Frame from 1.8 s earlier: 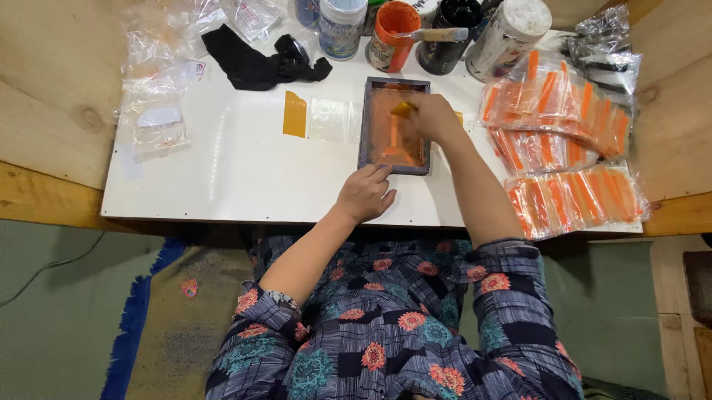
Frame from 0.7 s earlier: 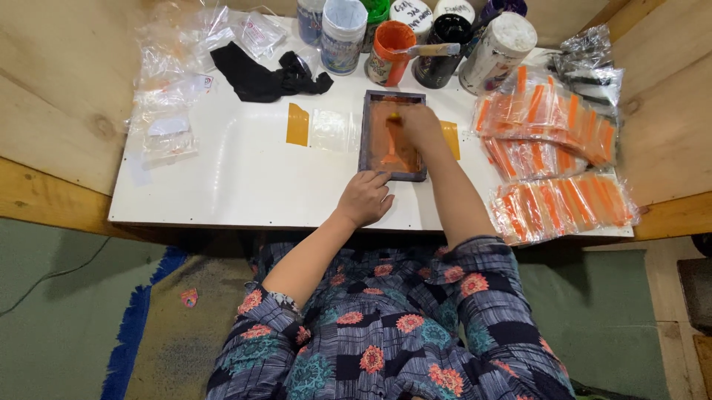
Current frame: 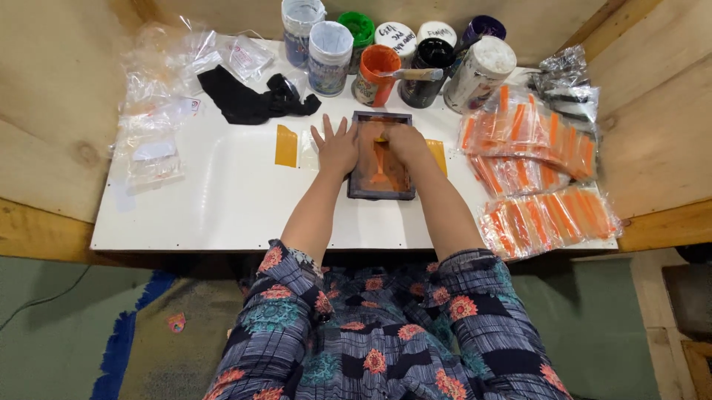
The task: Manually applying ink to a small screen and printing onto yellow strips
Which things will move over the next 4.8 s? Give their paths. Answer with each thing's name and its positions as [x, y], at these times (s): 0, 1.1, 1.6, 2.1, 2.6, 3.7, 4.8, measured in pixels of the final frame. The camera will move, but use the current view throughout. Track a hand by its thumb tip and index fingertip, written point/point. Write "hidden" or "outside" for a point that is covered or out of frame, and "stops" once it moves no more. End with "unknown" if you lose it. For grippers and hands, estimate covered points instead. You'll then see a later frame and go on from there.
small yellow squeegee: [380, 138] [382, 141] [380, 143] [381, 140] [380, 167] [380, 144] [388, 133]
right hand: [395, 136]/[386, 142] [394, 140]/[390, 146] [392, 144]/[391, 148] [390, 141]/[387, 146] [382, 180]/[384, 173] [391, 142]/[388, 149] [384, 147]/[382, 137]

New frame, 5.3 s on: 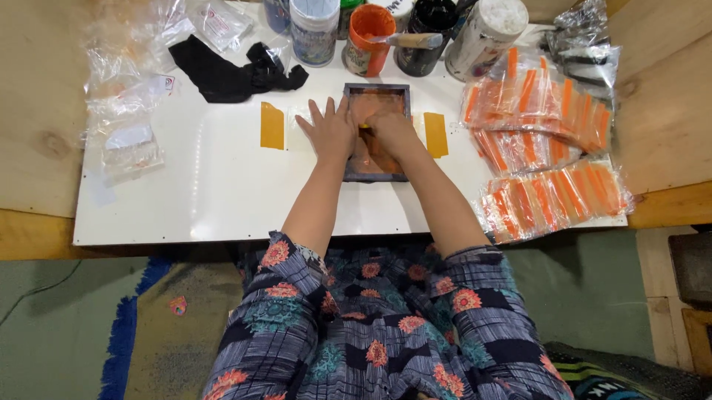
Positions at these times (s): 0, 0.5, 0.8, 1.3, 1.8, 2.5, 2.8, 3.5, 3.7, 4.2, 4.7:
small yellow squeegee: [366, 126] [369, 161] [376, 165] [390, 167] [393, 160] [375, 98] [372, 112] [375, 149] [384, 104] [369, 99] [367, 151]
right hand: [374, 128]/[371, 131] [374, 163]/[369, 161] [381, 162]/[375, 160] [400, 157]/[395, 162] [399, 160]/[390, 164] [383, 101]/[384, 102] [379, 108]/[375, 109] [372, 160]/[370, 150] [388, 116]/[384, 109] [373, 101]/[372, 102] [369, 157]/[368, 150]

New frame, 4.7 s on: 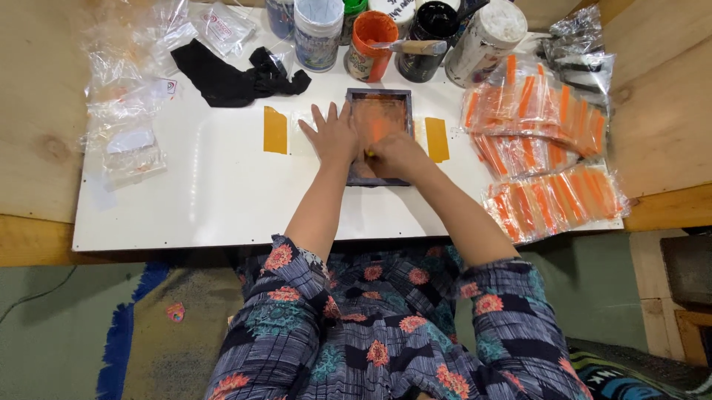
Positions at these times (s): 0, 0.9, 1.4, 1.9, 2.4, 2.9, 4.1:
small yellow squeegee: [369, 153] [386, 106] [383, 157] [385, 116] [372, 132] [380, 170] [413, 159]
right hand: [372, 160]/[370, 153] [393, 110]/[391, 107] [388, 164]/[391, 162] [386, 124]/[381, 117] [374, 139]/[371, 137] [377, 167]/[383, 171] [419, 157]/[418, 157]

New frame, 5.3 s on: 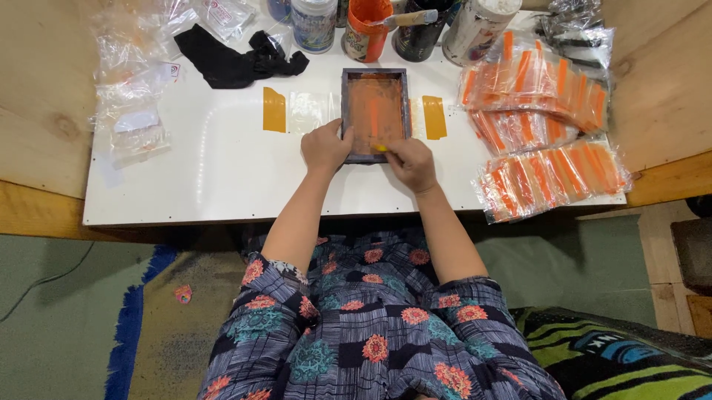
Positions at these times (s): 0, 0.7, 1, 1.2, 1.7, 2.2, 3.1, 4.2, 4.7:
small gray printing screen frame: [376, 116] [374, 114] [374, 114] [374, 113] [362, 108] [309, 102] [318, 102] [332, 109] [335, 112]
small yellow squeegee: [380, 147] [379, 153] [379, 153] [377, 151] [361, 145] [313, 143] [320, 143] [333, 149] [338, 151]
left hand: [352, 129]/[340, 125] [352, 128]/[339, 124] [349, 127]/[339, 126] [348, 128]/[339, 126] [335, 122]/[329, 124] [280, 118]/[274, 118] [288, 119]/[284, 115] [302, 120]/[295, 120] [309, 123]/[300, 120]
right hand: [384, 150]/[383, 146] [429, 131]/[419, 127] [424, 135]/[415, 132] [420, 133]/[415, 132] [421, 130]/[416, 133] [428, 131]/[423, 130] [425, 125]/[429, 116] [427, 127]/[425, 124] [425, 128]/[424, 125]

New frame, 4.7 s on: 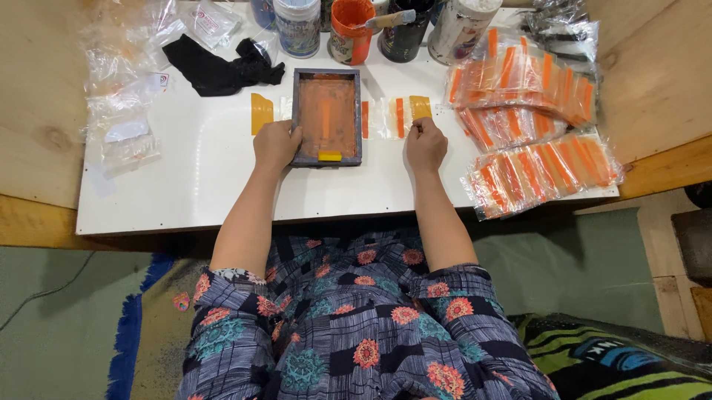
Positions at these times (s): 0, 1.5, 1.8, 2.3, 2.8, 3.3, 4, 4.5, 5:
small yellow squeegee: [330, 156] [331, 154] [330, 154] [332, 154] [333, 155] [333, 156] [333, 156] [337, 113] [332, 113]
left hand: [300, 129]/[291, 126] [304, 128]/[294, 125] [302, 128]/[293, 125] [303, 129]/[294, 126] [305, 127]/[293, 126] [301, 113]/[299, 106] [300, 116]/[303, 99] stops
right hand: [416, 129]/[414, 126] [416, 129]/[414, 126] [415, 129]/[414, 126] [416, 129]/[414, 126] [415, 127]/[414, 126] [417, 128]/[421, 122] [339, 155]/[346, 144] [342, 110]/[344, 108] [342, 119]/[340, 118]

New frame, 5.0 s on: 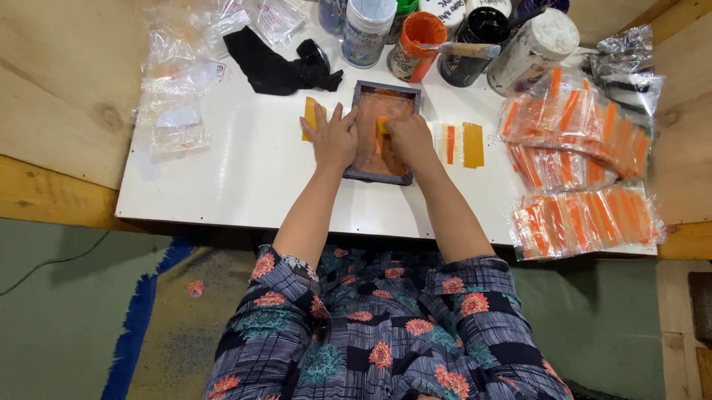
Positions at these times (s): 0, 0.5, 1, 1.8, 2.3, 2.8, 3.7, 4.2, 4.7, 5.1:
small yellow squeegee: [383, 127] [393, 125] [374, 131] [387, 133] [379, 130] [366, 163] [404, 169] [398, 134] [385, 139] [398, 111]
right hand: [392, 135]/[389, 132] [400, 135]/[398, 132] [383, 139]/[385, 141] [395, 135]/[392, 137] [385, 135]/[379, 131] [377, 165]/[365, 165] [416, 162]/[405, 167] [400, 131]/[402, 129] [394, 141]/[396, 145] [400, 115]/[396, 109]

